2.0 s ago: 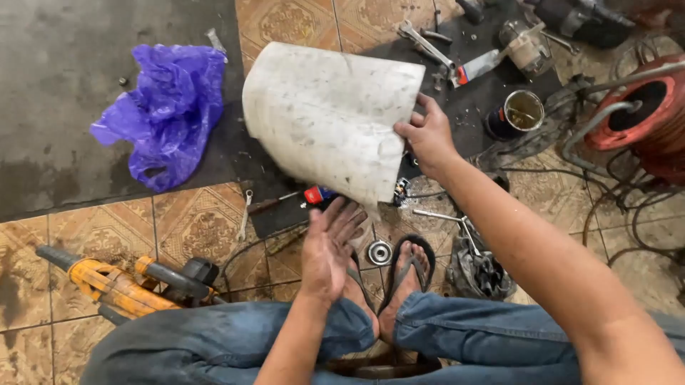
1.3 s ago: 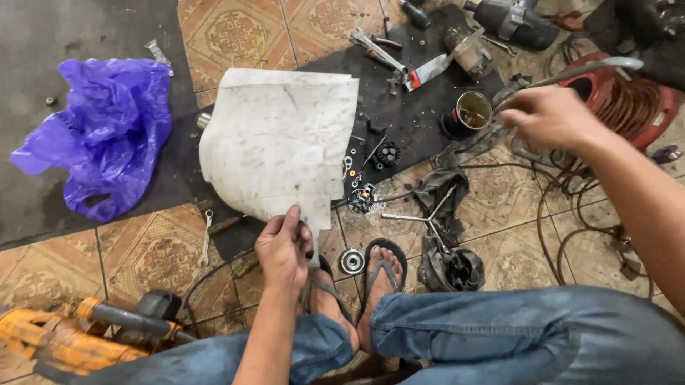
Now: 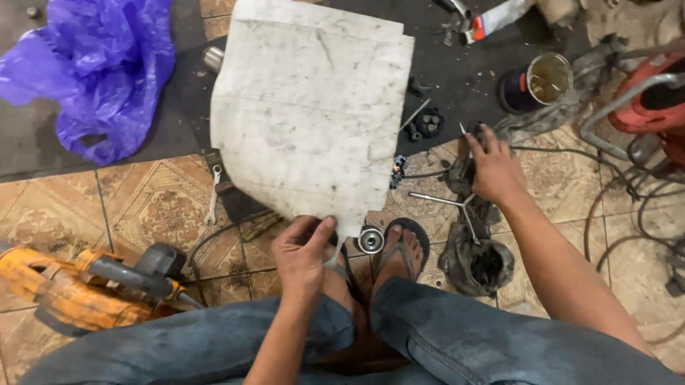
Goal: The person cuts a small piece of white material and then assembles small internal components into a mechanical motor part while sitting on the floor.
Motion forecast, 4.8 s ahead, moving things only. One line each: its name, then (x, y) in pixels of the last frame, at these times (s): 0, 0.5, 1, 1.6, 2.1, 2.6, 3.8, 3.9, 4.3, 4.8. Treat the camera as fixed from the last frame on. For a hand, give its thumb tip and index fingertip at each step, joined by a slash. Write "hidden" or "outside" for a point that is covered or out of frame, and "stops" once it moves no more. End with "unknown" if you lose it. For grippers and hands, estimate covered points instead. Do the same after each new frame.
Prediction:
large stained white sheet: (310, 112) (316, 117) (307, 123) (305, 151) (311, 148) (316, 144) (315, 159) stops
dark-handled scissors: (471, 144) (450, 155) (443, 185) (428, 257) (416, 228) (414, 226) (376, 268) stops
left hand: (334, 221)/(328, 224) (354, 207)/(345, 210) (347, 204)/(343, 203) (353, 232)/(349, 237) (347, 233)/(343, 236) (360, 241)/(355, 245) (367, 245)/(359, 249) stops
right hand: (481, 176)/(468, 140) (475, 171)/(466, 139) (445, 187)/(435, 199) (395, 260)/(416, 231) (379, 243)/(403, 223) (380, 246)/(401, 226) (358, 297)/(369, 269) stops

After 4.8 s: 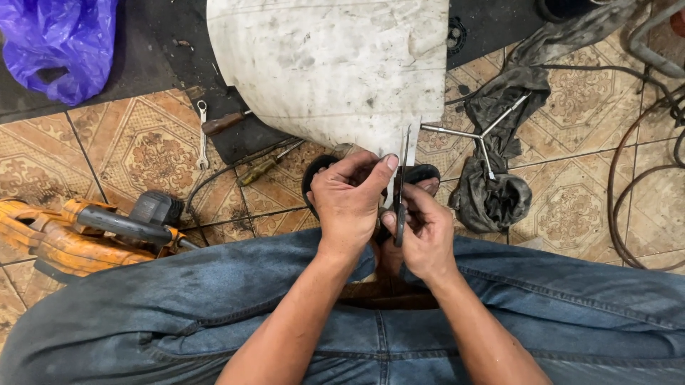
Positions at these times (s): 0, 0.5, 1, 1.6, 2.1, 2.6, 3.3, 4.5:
large stained white sheet: (330, 57) (331, 56) (334, 58) (336, 60) (333, 59) (300, 48) (296, 39) (293, 42)
dark-handled scissors: (401, 182) (400, 181) (403, 179) (405, 178) (401, 177) (434, 193) (405, 146) (408, 145)
left hand: (389, 158)/(383, 165) (390, 159)/(386, 167) (392, 161)/(388, 174) (396, 164)/(392, 184) (388, 163)/(385, 172) (356, 152)/(349, 152) (359, 155)/(359, 151) (361, 157)/(362, 160)
right hand: (380, 216)/(390, 193) (380, 212)/(389, 192) (382, 210)/(390, 189) (384, 206)/(392, 188) (382, 211)/(389, 192) (451, 226)/(433, 213) (432, 172)/(407, 167) (433, 170)/(410, 158)

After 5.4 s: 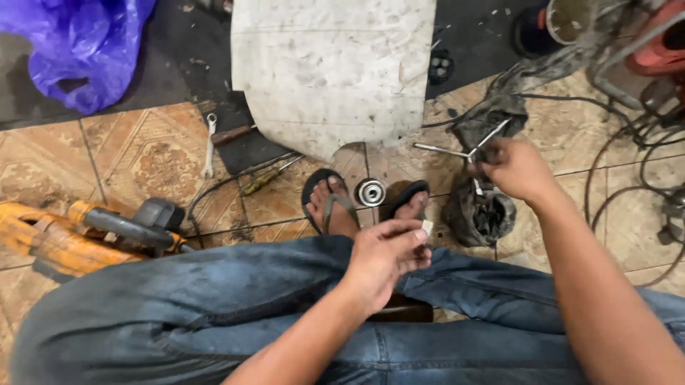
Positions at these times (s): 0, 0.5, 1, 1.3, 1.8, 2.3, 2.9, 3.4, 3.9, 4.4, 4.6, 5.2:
dark-handled scissors: (478, 166) (465, 195) (460, 200) (443, 219) (412, 235) (412, 234) (413, 233) (412, 234) (412, 232) (418, 228) (449, 224) (462, 207)
small white cut piece: (426, 228) (426, 222) (423, 221) (405, 204) (398, 197) (399, 201) (399, 202) (399, 205) (403, 210) (411, 216) (408, 211) (430, 233)
left hand: (417, 225)/(413, 216) (420, 222)/(422, 216) (420, 227)/(419, 217) (405, 210)/(403, 200) (399, 200)/(394, 192) (403, 201)/(397, 194) (403, 203)/(397, 196) (392, 201)/(390, 197) (396, 205)/(396, 202) (408, 212)/(406, 208) (408, 211)/(406, 205) (422, 235)/(422, 225)
right hand: (485, 170)/(486, 156) (443, 239)/(461, 194) (436, 234)/(452, 200) (426, 253)/(431, 213) (404, 270)/(403, 238) (403, 267)/(401, 238) (401, 265)/(402, 240) (403, 264)/(403, 240) (403, 263)/(403, 239) (405, 257)/(408, 233) (425, 242)/(432, 210) (438, 237)/(449, 201)

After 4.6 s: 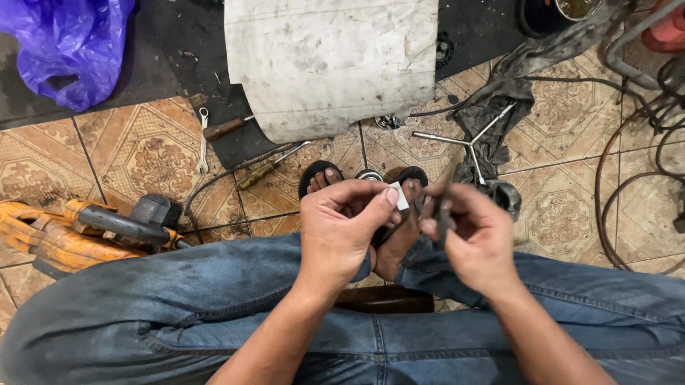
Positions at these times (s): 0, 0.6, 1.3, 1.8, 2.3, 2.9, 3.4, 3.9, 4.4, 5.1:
large stained white sheet: (331, 51) (331, 51) (331, 51) (331, 51) (331, 51) (331, 51) (331, 51) (331, 51) (331, 51) outside
dark-handled scissors: (443, 209) (458, 190) (399, 217) (401, 218) (399, 218) (401, 219) (498, 198) (479, 167) (484, 162) (493, 154)
small white cut piece: (398, 196) (422, 219) (391, 180) (401, 185) (398, 185) (398, 185) (410, 140) (429, 138) (442, 137) (455, 110)
left hand: (398, 196)/(396, 190) (413, 221)/(413, 211) (385, 180)/(384, 179) (392, 186)/(381, 190) (387, 186)/(378, 189) (389, 190)/(382, 191) (405, 144)/(404, 148) (425, 143)/(425, 142) (434, 133)/(433, 133) outside
right hand: (418, 228)/(425, 194) (431, 222)/(443, 184) (387, 261)/(391, 228) (390, 258)/(388, 228) (382, 255)/(382, 228) (386, 257)/(389, 232) (492, 221)/(480, 189) (498, 183)/(490, 174) (448, 143)/(447, 134) (462, 118)/(454, 109)

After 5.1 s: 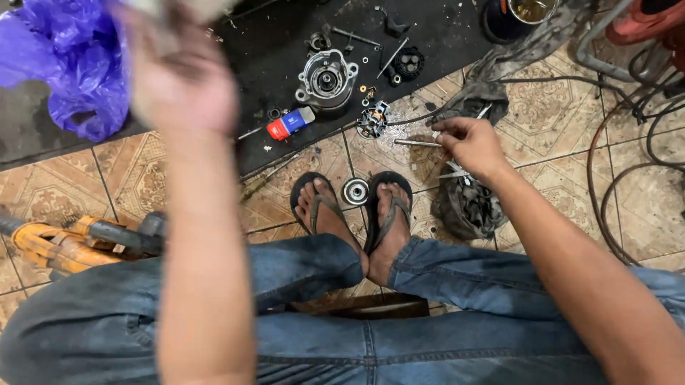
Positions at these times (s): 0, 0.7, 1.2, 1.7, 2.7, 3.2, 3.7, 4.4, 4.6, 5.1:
large stained white sheet: (177, 13) (162, 133) stops
small white cut piece: (436, 135) (442, 138) (436, 136) (433, 148) hidden hidden hidden hidden hidden (433, 231)
round black motor brush holder assembly: (372, 120) (372, 120) (376, 118) (367, 136) (364, 193) (375, 206) (380, 242) (391, 232) (399, 245) (399, 276)
left hand: (128, 28)/(143, 7) (380, 136)/(365, 116) (385, 133)/(374, 106) (380, 147)/(368, 125) (383, 206)/(370, 168) (390, 221)/(374, 183) (392, 256)/(375, 214) (409, 258)/(378, 201) (379, 221)/(392, 218) (380, 226)/(418, 247)
right hand: (443, 142)/(435, 133) (445, 143)/(443, 135) (442, 136)/(446, 127) (436, 152)/(437, 143) (420, 169)/(420, 165) (429, 185)/(418, 176) (431, 225)/(429, 235) (419, 229)/(416, 224) (429, 237)/(428, 232) (446, 251)/(435, 241)

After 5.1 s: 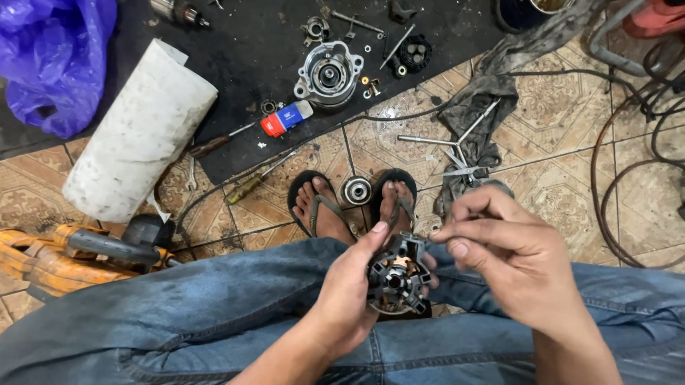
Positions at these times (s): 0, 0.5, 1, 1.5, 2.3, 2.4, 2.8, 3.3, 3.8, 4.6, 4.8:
small white cut piece: (435, 230) (437, 204) (439, 172) (383, 184) hidden hidden hidden (393, 182) hidden hidden hidden
round black motor brush holder assembly: (399, 277) (397, 274) (397, 188) (384, 206) (386, 210) (387, 211) (386, 209) (386, 210) (388, 211) (381, 207) (379, 205)
left hand: (378, 224)/(418, 246) (378, 224)/(413, 247) (362, 143)/(407, 155) (353, 169)/(388, 181) (367, 171)/(397, 190) (368, 170)/(398, 188) (368, 171)/(392, 199) (365, 173)/(394, 197) (364, 172)/(392, 196) (351, 164)/(385, 180) (350, 166)/(383, 178)
right hand: (449, 251)/(437, 241) (432, 249)/(434, 229) (451, 188)/(452, 163) (401, 192)/(397, 182) (400, 194)/(394, 182) (401, 197)/(395, 183) (401, 197)/(405, 189) (399, 201)/(402, 172) (399, 197)/(403, 167) (421, 197)/(383, 169) (420, 202)/(380, 171)

